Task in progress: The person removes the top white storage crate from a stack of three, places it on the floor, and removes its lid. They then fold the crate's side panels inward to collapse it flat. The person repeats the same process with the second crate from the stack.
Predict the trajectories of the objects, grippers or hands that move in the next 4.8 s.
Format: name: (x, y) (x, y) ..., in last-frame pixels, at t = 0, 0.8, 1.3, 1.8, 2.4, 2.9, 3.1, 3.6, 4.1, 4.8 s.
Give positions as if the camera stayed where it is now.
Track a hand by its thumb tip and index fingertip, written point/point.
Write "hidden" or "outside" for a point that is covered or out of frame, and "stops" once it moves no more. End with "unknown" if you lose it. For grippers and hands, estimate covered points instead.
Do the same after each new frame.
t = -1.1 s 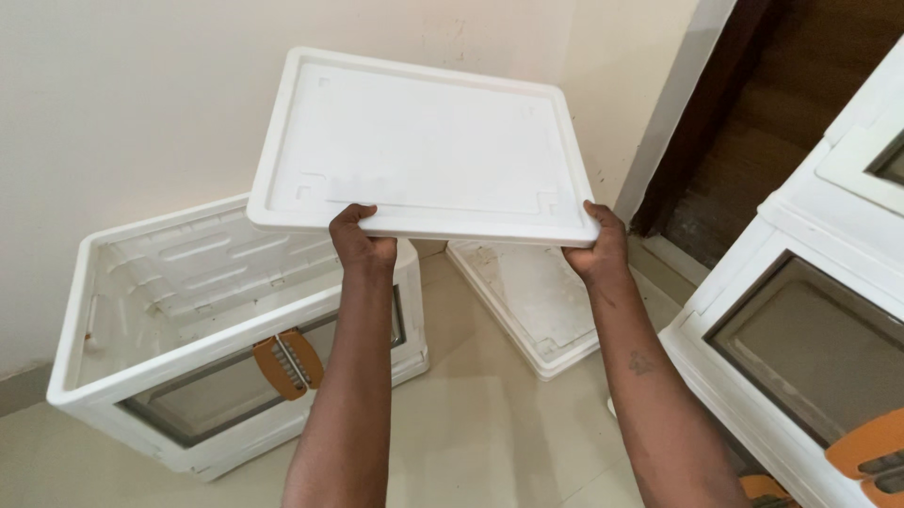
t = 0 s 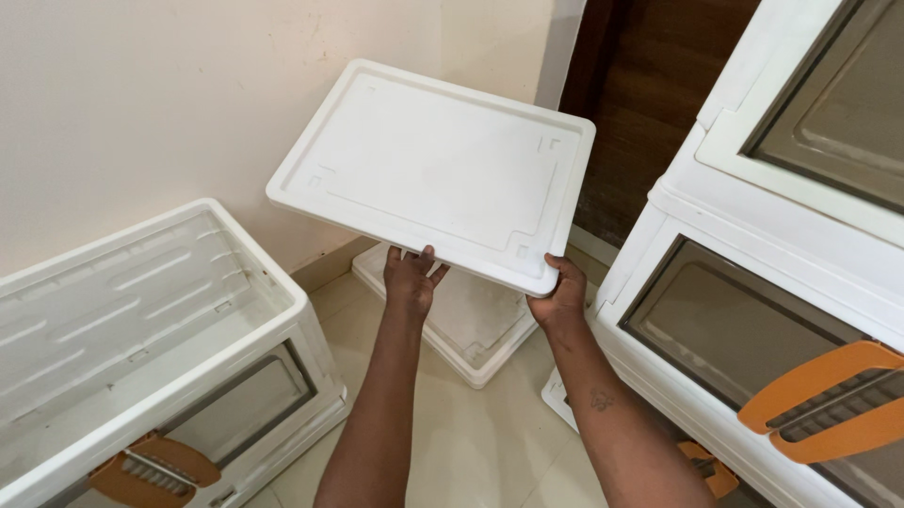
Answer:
white plastic crate lid: (435, 167) (458, 227) (458, 259) (451, 264) (446, 268) (449, 273) (457, 279) stops
left hand: (430, 253)/(408, 231) (454, 308)/(430, 296) (449, 327)/(431, 320) (442, 329)/(425, 323) (442, 341)/(418, 334) (439, 338)/(436, 339) (440, 333)/(437, 335) (418, 265)/(415, 260) (251, 241)/(258, 230) outside
right hand: (550, 250)/(545, 242) (539, 299)/(531, 297) (529, 325)/(523, 321) (519, 326)/(513, 324) (493, 339)/(499, 342) (496, 335)/(502, 340) (496, 333)/(510, 342) (452, 272)/(462, 269) (367, 214)/(372, 207) (264, 228)/(275, 216)

